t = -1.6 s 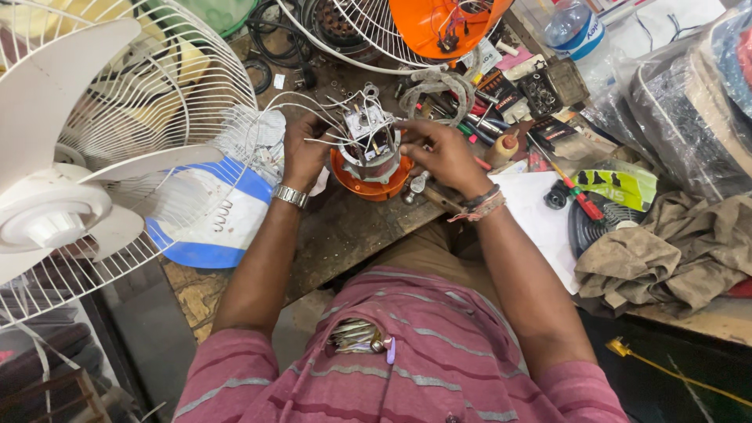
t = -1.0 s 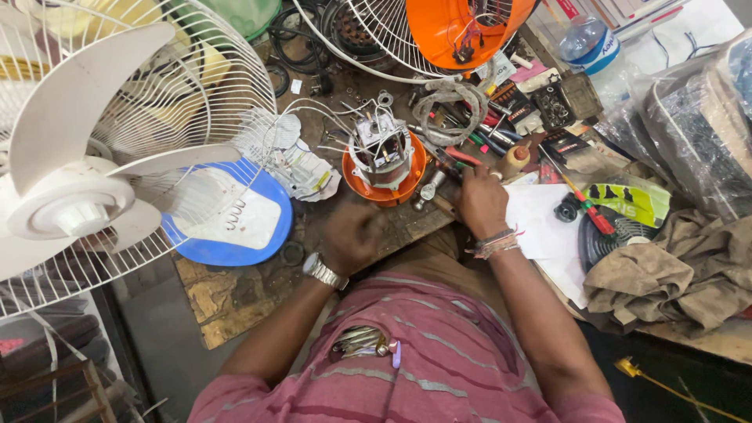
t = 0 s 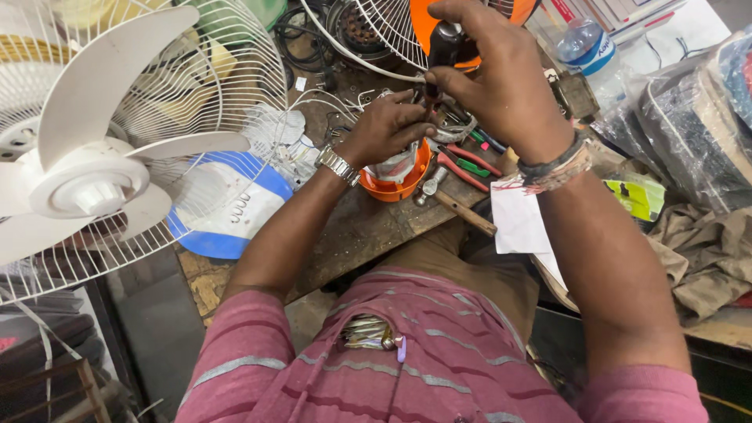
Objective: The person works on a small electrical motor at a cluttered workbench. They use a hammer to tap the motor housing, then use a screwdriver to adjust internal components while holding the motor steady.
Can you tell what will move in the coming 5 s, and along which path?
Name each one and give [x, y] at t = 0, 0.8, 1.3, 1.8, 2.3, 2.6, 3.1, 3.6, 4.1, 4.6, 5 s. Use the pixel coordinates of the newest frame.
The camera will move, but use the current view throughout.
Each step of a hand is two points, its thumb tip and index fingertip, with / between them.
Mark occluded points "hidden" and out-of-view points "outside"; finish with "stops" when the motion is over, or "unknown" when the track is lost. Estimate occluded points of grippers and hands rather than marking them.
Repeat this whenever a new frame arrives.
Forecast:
left hand: [432, 133]/[433, 122] [426, 136]/[422, 129] [426, 136]/[417, 131] stops
right hand: [437, 76]/[441, 13] [432, 66]/[450, 20] [436, 64]/[430, 12] [422, 65]/[426, 16] [433, 58]/[434, 12] [437, 56]/[438, 10] [434, 62]/[428, 11] [410, 78]/[412, 10] [418, 76]/[430, 8] [411, 86]/[411, 13] [411, 74]/[419, 5]

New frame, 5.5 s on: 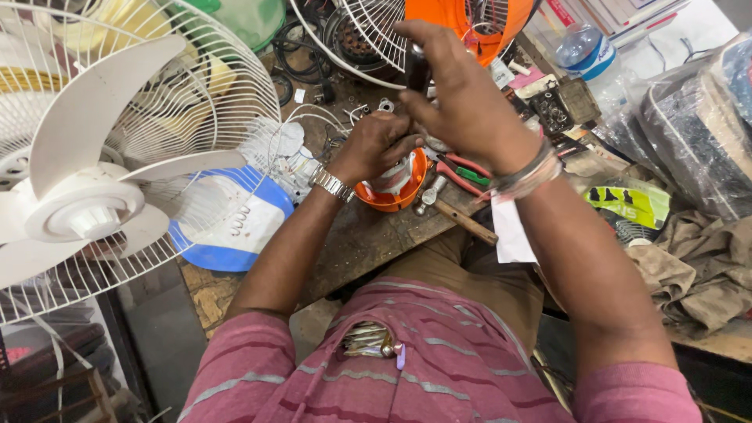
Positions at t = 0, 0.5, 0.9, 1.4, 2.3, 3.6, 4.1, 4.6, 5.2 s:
right hand: [402, 94]/[406, 27] [399, 95]/[394, 34] [395, 94]/[397, 25] [399, 110]/[394, 44] [405, 88]/[408, 21] [433, 101]/[402, 66] [428, 92]/[391, 50] [406, 98]/[396, 42] [397, 101]/[388, 38]

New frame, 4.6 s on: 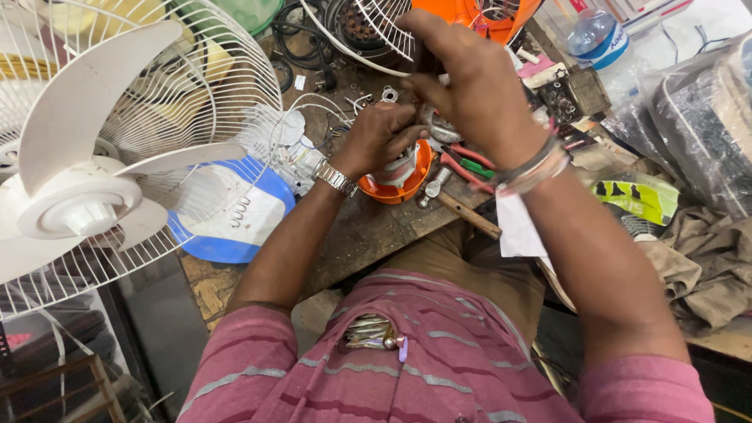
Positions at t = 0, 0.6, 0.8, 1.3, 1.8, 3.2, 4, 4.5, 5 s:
left hand: [427, 135]/[404, 130] [428, 136]/[407, 133] [427, 136]/[411, 132] [427, 137]/[410, 130] [427, 135]/[411, 131] [427, 140]/[407, 134] [433, 147]/[407, 115] [439, 155]/[402, 82] [421, 137]/[411, 130]
right hand: [412, 88]/[403, 29] [403, 91]/[395, 25] [404, 90]/[399, 25] [405, 92]/[407, 23] [403, 91]/[401, 23] [401, 99]/[392, 36] [403, 93]/[383, 27] [407, 88]/[410, 22] [430, 79]/[415, 24]

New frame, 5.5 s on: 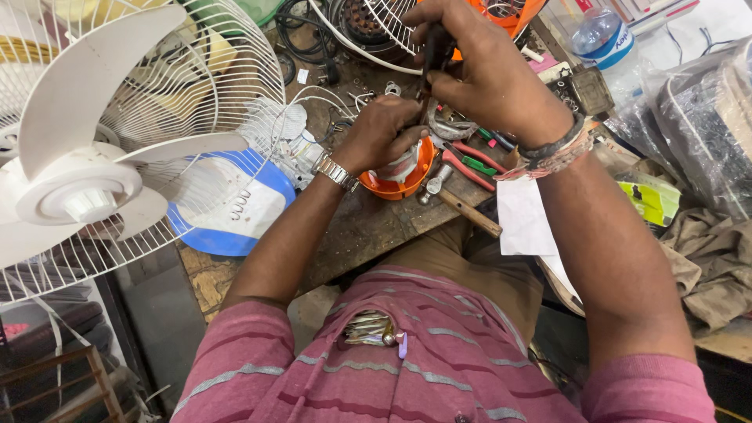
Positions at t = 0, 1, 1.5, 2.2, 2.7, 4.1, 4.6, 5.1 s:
dark-handled screwdriver: [435, 54] [435, 51] [428, 61] [431, 67] [426, 64] [425, 73] [422, 93] [430, 88]
left hand: [426, 133]/[409, 125] [426, 134]/[407, 127] [427, 136]/[412, 131] [427, 135]/[414, 130] [427, 134]/[407, 130] [427, 139]/[405, 137] stops
right hand: [435, 74]/[414, 24] [436, 75]/[407, 22] [421, 92]/[421, 24] [405, 85]/[413, 19] [411, 86]/[410, 21] [422, 30]/[411, 59] [434, 15]/[421, 44] [420, 44]/[401, 63]

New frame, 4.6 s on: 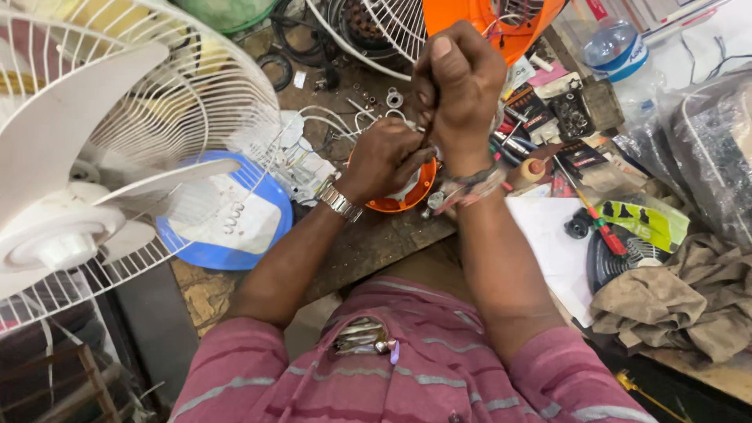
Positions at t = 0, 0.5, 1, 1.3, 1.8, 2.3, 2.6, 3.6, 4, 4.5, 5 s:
small motor with orange base: [399, 187] [402, 189] [397, 183] [396, 187] [397, 184] [393, 183] [389, 186] [385, 158] [379, 157] [364, 159] [358, 157]
dark-handled screwdriver: [432, 118] [442, 118] [432, 107] [452, 75] [436, 107] [425, 121] [457, 79] [438, 224] [459, 209] [499, 180] [525, 211]
left hand: [432, 154]/[415, 151] [429, 157]/[410, 154] [429, 155]/[414, 152] [426, 155]/[412, 152] [427, 154]/[408, 151] [430, 154]/[412, 152] [424, 153]/[416, 147] [349, 140]/[352, 134] [355, 173]/[377, 188] [401, 169]/[432, 176] [405, 176]/[420, 148]
right hand: [449, 35]/[432, 62] [434, 73]/[410, 88] [429, 49]/[423, 69] [430, 44]/[427, 63] [438, 73]/[413, 85] [436, 45]/[428, 69] [442, 37]/[438, 58] [426, 231]/[440, 210] [418, 178]/[434, 148] [486, 198]/[498, 153] [501, 213]/[540, 180]

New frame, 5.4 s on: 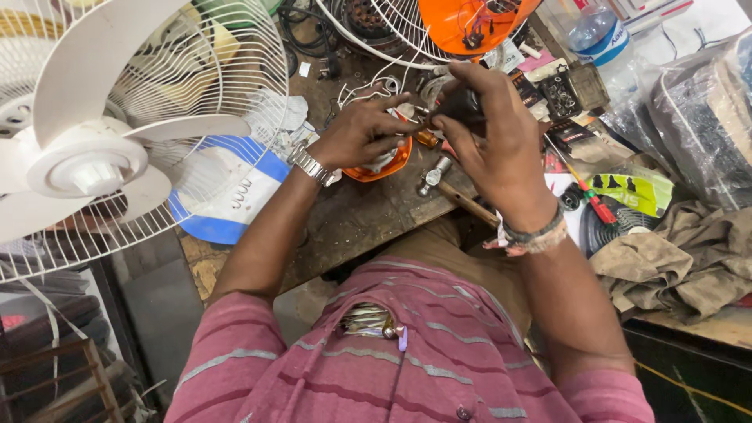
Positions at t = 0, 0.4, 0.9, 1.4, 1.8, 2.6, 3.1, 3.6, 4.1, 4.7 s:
dark-handled screwdriver: [458, 106] [436, 86] [419, 83] [412, 98] [414, 98] hidden hidden hidden [412, 93] hidden
left hand: [402, 148]/[416, 135] [402, 142]/[409, 133] [401, 143]/[400, 136] [404, 141]/[394, 134] [403, 142]/[397, 131] [407, 141]/[399, 132] [409, 142]/[393, 134] [408, 142]/[399, 134] stops
right hand: [438, 121]/[458, 70] [416, 98]/[437, 46] [408, 100]/[427, 59] [410, 105]/[399, 78] [411, 99]/[414, 76] [396, 99]/[418, 70] [396, 99]/[429, 74] [403, 93]/[425, 69] [409, 102]/[409, 67] [410, 103]/[397, 75]

